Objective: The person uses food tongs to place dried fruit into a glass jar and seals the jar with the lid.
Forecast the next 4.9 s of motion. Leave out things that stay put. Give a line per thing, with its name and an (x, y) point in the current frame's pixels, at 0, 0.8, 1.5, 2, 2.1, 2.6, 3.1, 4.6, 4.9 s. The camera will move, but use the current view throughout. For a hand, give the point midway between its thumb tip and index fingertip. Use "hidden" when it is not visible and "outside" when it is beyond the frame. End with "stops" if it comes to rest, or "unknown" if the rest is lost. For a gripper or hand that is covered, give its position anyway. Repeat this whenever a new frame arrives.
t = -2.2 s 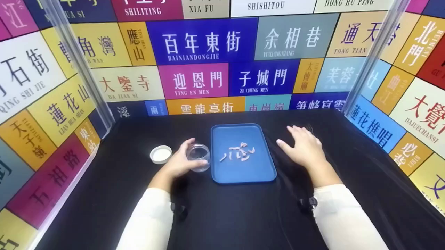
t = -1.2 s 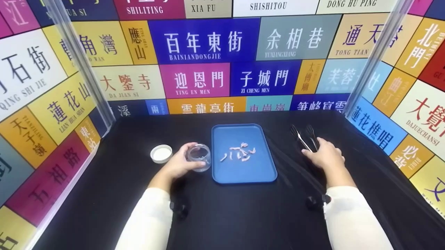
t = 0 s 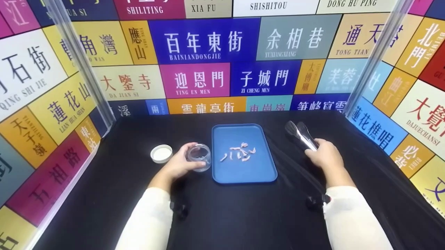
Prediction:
metal tongs with black tips: (305, 138) (280, 139) (271, 148) (271, 150) (271, 150) (269, 149) (259, 144) (221, 145) (219, 147)
right hand: (314, 142) (290, 141) (284, 149) (284, 151) (283, 152) (282, 151) (271, 145) (234, 148) (232, 149)

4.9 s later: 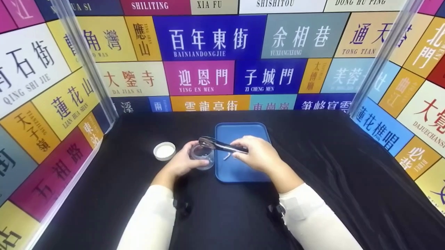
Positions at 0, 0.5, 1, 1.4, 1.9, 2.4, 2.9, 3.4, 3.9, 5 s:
metal tongs with black tips: (222, 146) (222, 145) (227, 141) (236, 137) (249, 133) (257, 133) (262, 140) (263, 143) (263, 143) (255, 138)
right hand: (236, 148) (236, 147) (239, 144) (248, 139) (260, 135) (269, 135) (274, 141) (275, 145) (275, 145) (267, 140)

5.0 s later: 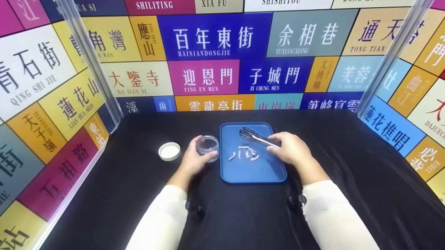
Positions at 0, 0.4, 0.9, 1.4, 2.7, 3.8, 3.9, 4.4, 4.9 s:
metal tongs with black tips: (261, 138) (250, 138) (239, 139) (230, 142) (237, 139) (262, 142) (264, 143) (270, 147) (270, 147)
right hand: (273, 140) (262, 140) (250, 141) (242, 144) (248, 141) (275, 143) (277, 144) (283, 149) (284, 151)

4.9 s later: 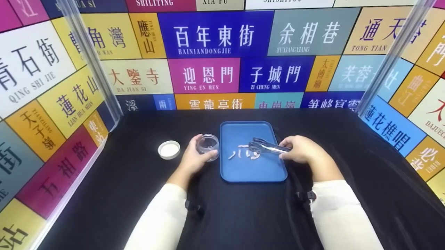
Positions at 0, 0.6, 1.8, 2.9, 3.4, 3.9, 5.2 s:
metal tongs with black tips: (270, 146) (269, 146) (241, 135) (232, 139) (236, 137) (251, 137) (264, 143)
dried fruit strip: hidden (256, 151) (223, 136) hidden hidden hidden hidden
right hand: (284, 150) (284, 148) (253, 137) (242, 142) (247, 139) (263, 139) (278, 147)

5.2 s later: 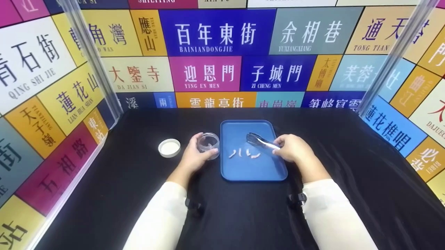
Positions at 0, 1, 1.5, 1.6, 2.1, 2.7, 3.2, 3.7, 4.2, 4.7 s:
metal tongs with black tips: (265, 142) (256, 134) (243, 135) (241, 136) (230, 142) (229, 142) (240, 139) (256, 140) (265, 148) (265, 148)
right hand: (278, 146) (269, 136) (255, 137) (253, 138) (242, 144) (241, 144) (251, 142) (268, 142) (279, 149) (280, 150)

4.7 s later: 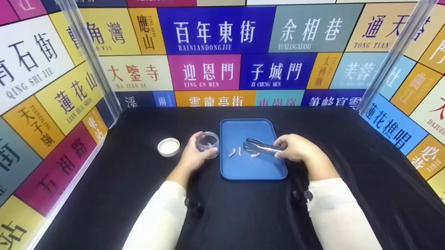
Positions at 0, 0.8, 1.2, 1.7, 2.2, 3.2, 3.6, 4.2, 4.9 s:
metal tongs with black tips: (265, 147) (263, 143) (256, 138) (247, 136) (234, 136) (233, 137) (245, 138) (255, 145) (259, 146)
dried fruit strip: (248, 149) (247, 146) (240, 140) hidden hidden hidden hidden hidden hidden
right hand: (280, 149) (277, 145) (270, 140) (260, 138) (247, 138) (245, 139) (257, 140) (268, 147) (272, 148)

